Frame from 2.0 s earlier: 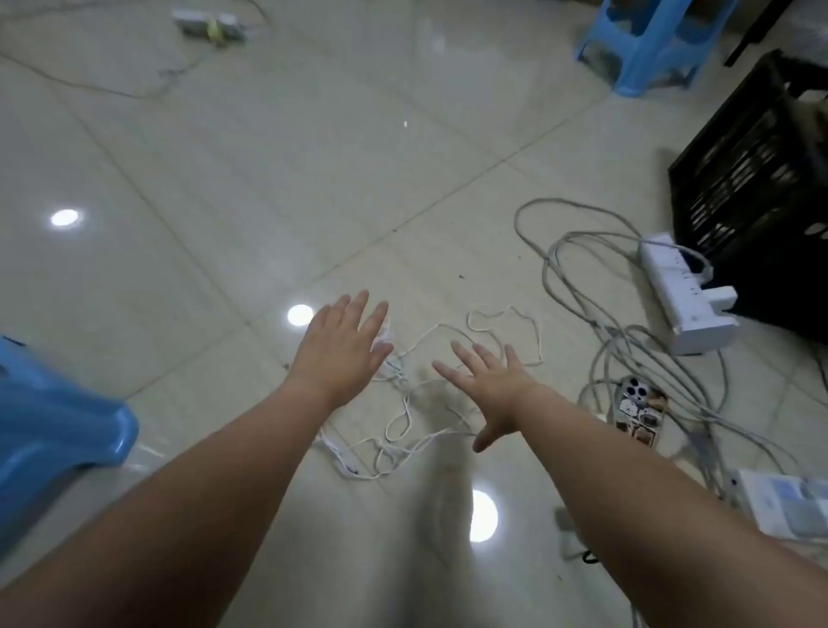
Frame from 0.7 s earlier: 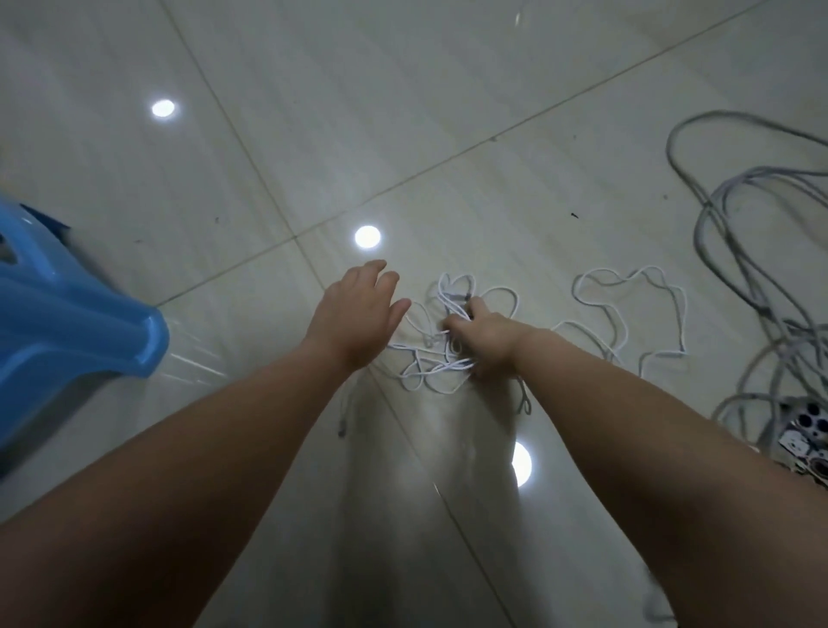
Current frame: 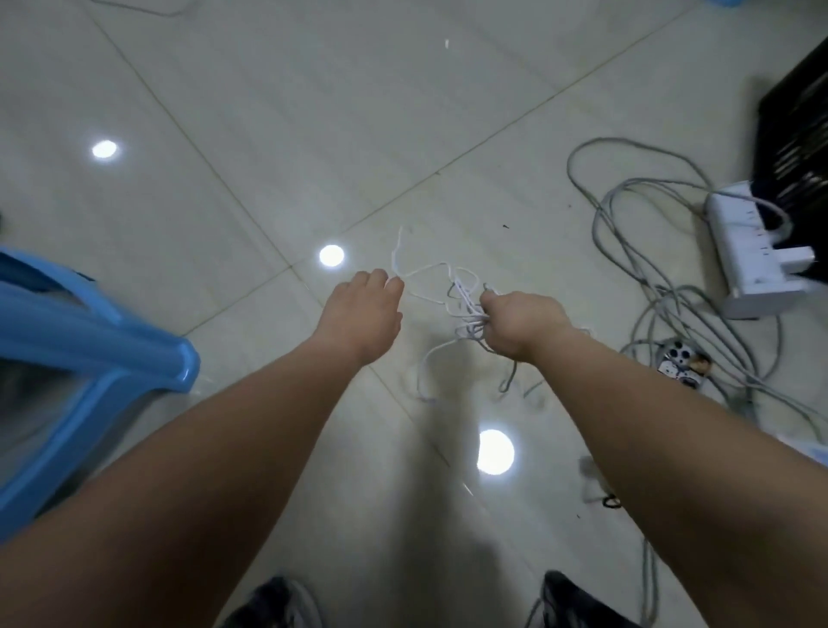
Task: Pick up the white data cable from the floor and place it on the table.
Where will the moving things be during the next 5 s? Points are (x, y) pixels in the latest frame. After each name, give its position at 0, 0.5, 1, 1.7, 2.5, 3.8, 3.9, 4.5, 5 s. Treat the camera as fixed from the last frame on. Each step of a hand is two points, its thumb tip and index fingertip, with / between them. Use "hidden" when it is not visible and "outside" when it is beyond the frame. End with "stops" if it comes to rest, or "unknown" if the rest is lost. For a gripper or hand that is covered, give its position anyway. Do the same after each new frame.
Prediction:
white data cable: (468, 311) hidden hidden hidden hidden outside outside outside outside

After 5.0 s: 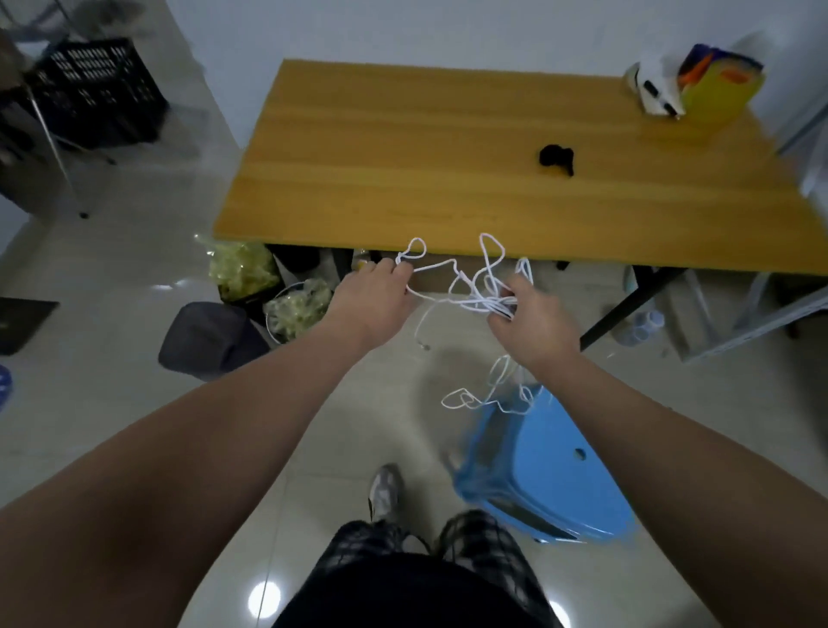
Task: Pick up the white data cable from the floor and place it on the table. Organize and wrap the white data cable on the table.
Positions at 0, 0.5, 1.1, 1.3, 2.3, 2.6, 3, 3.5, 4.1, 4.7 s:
white data cable: (484, 293) (546, 94) outside outside (604, 112) (619, 136) (597, 149) (578, 132) (624, 82) (616, 144)
left hand: (406, 288)/(402, 267) (464, 123)/(471, 94) outside outside (550, 145)/(546, 140) (600, 156)/(582, 146) (574, 162)/(568, 169) (560, 144)/(565, 142) (614, 83)/(616, 84) (593, 154)/(609, 147)
right hand: (497, 307)/(502, 293) (547, 104)/(557, 105) outside outside (618, 118)/(627, 98) (624, 139)/(651, 92) (647, 153)/(649, 138) (589, 174)/(594, 145) (664, 71)/(659, 54) (641, 125)/(641, 124)

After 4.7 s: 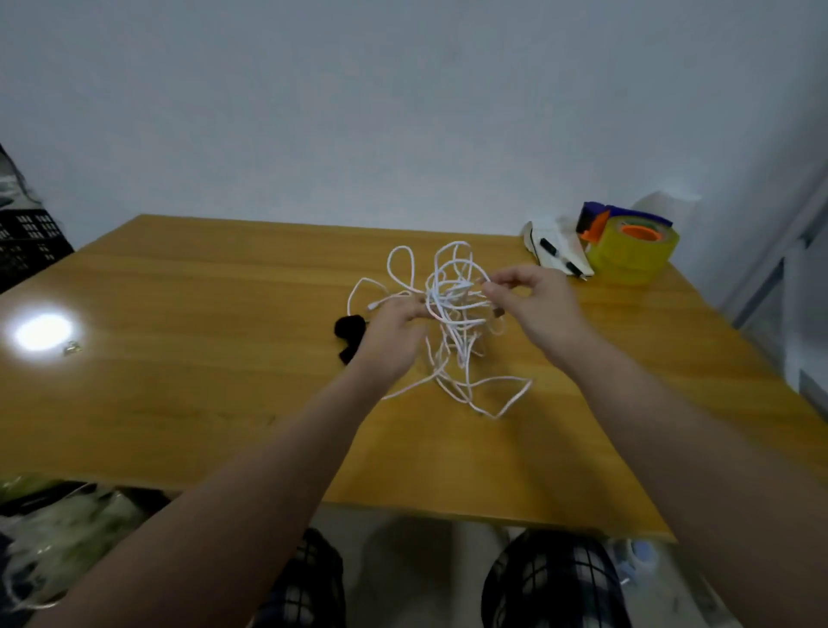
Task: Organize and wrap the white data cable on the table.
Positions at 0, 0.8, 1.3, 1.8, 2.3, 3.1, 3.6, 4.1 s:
white data cable: (453, 311) (452, 318) (462, 341) (448, 352) (466, 339) (458, 355) (457, 362) (461, 349)
left hand: (423, 324)/(446, 314) (374, 258)/(382, 267) (279, 200)/(310, 225) (407, 231)/(406, 241) (381, 267)/(366, 281) (372, 236)/(384, 258) (403, 255)/(413, 281) (431, 240)/(417, 290)
right hand: (481, 284)/(480, 283) (508, 240)/(501, 251) (523, 295)/(547, 265) (424, 280)/(425, 265) (452, 254)/(477, 269) (437, 313)/(423, 308) (436, 320)/(429, 323) (442, 289)/(438, 294)

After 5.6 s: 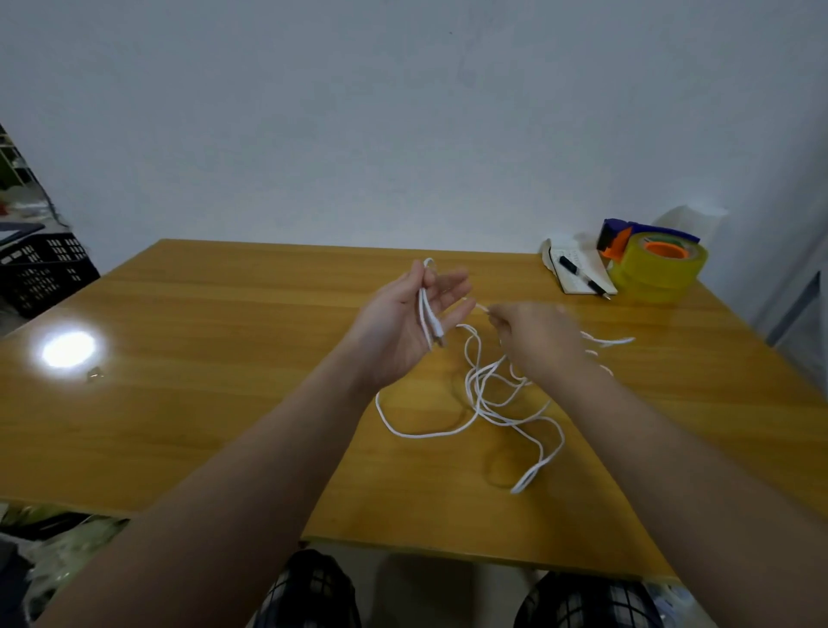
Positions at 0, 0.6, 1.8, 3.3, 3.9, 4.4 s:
white data cable: (485, 378) (494, 383) (497, 367) (490, 386) (494, 372) (490, 382)
left hand: (426, 262)/(438, 282) (376, 257)/(395, 263) (438, 316)/(411, 339) (448, 277)/(422, 303) (456, 303)/(434, 312) (330, 280)/(334, 306)
right hand: (497, 312)/(488, 316) (489, 346)/(478, 343) (548, 274)/(537, 303) (461, 313)/(461, 322) (500, 261)/(490, 267) (517, 346)/(557, 345)

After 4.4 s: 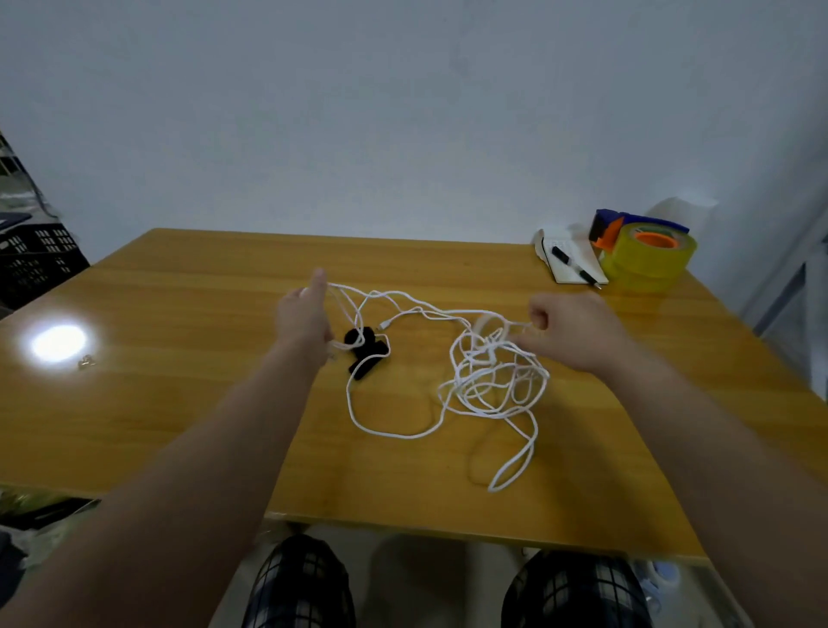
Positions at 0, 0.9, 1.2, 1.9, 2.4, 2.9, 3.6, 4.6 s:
white data cable: (481, 368) (475, 372) (471, 370) (488, 373) (511, 383) (501, 365) (493, 370) (437, 343)
small black clip-on device: (366, 351) (366, 351) (366, 351) (366, 351) (366, 351) (366, 351) (366, 351) (350, 305)
left hand: (323, 266)/(327, 293) (421, 249)/(430, 282) (410, 260)/(405, 292) (460, 224)/(485, 241) (360, 223)/(384, 235) (476, 269)/(477, 287) (460, 274)/(446, 315) (361, 276)/(349, 272)
right hand: (508, 331)/(547, 331) (447, 263)/(453, 296) (449, 262)/(454, 302) (451, 314)/(453, 313) (485, 335)/(469, 327) (461, 307)/(457, 311) (464, 297)/(455, 328) (416, 277)/(428, 317)

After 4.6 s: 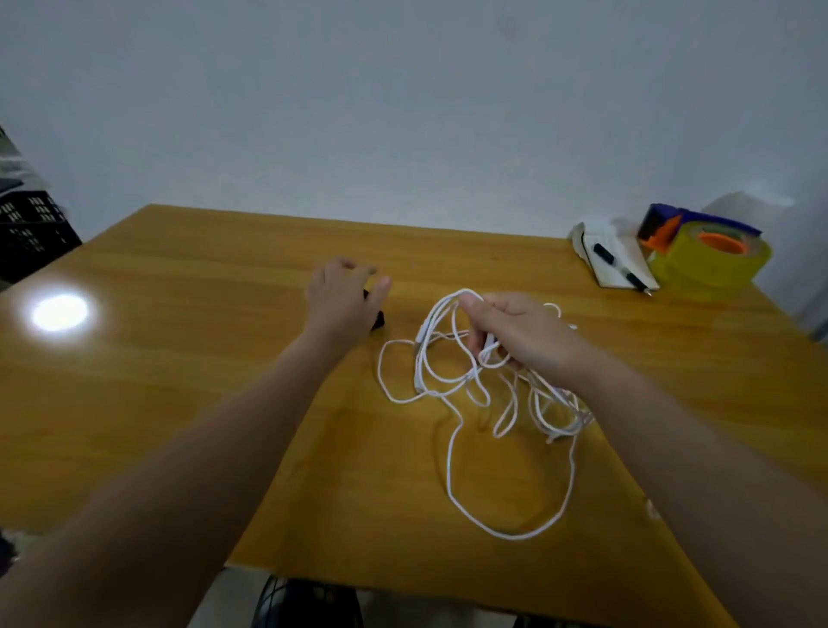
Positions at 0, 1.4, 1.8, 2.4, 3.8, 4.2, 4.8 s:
white data cable: (485, 373) (523, 397) (539, 394) (500, 361) (559, 429) (552, 416) (554, 413)
small black clip-on device: (375, 315) (375, 340) stops
left hand: (387, 278)/(372, 270) (450, 297)/(416, 342) (469, 354)/(406, 390) (446, 242)/(446, 302) (494, 295)/(470, 363) (486, 294)/(458, 348) (508, 334)/(508, 368)
right hand: (461, 290)/(475, 340) (471, 382)/(461, 329) (558, 274)/(566, 304) (514, 343)/(506, 336) (496, 391)/(497, 377) (509, 345)/(508, 323) (524, 339)/(510, 330)

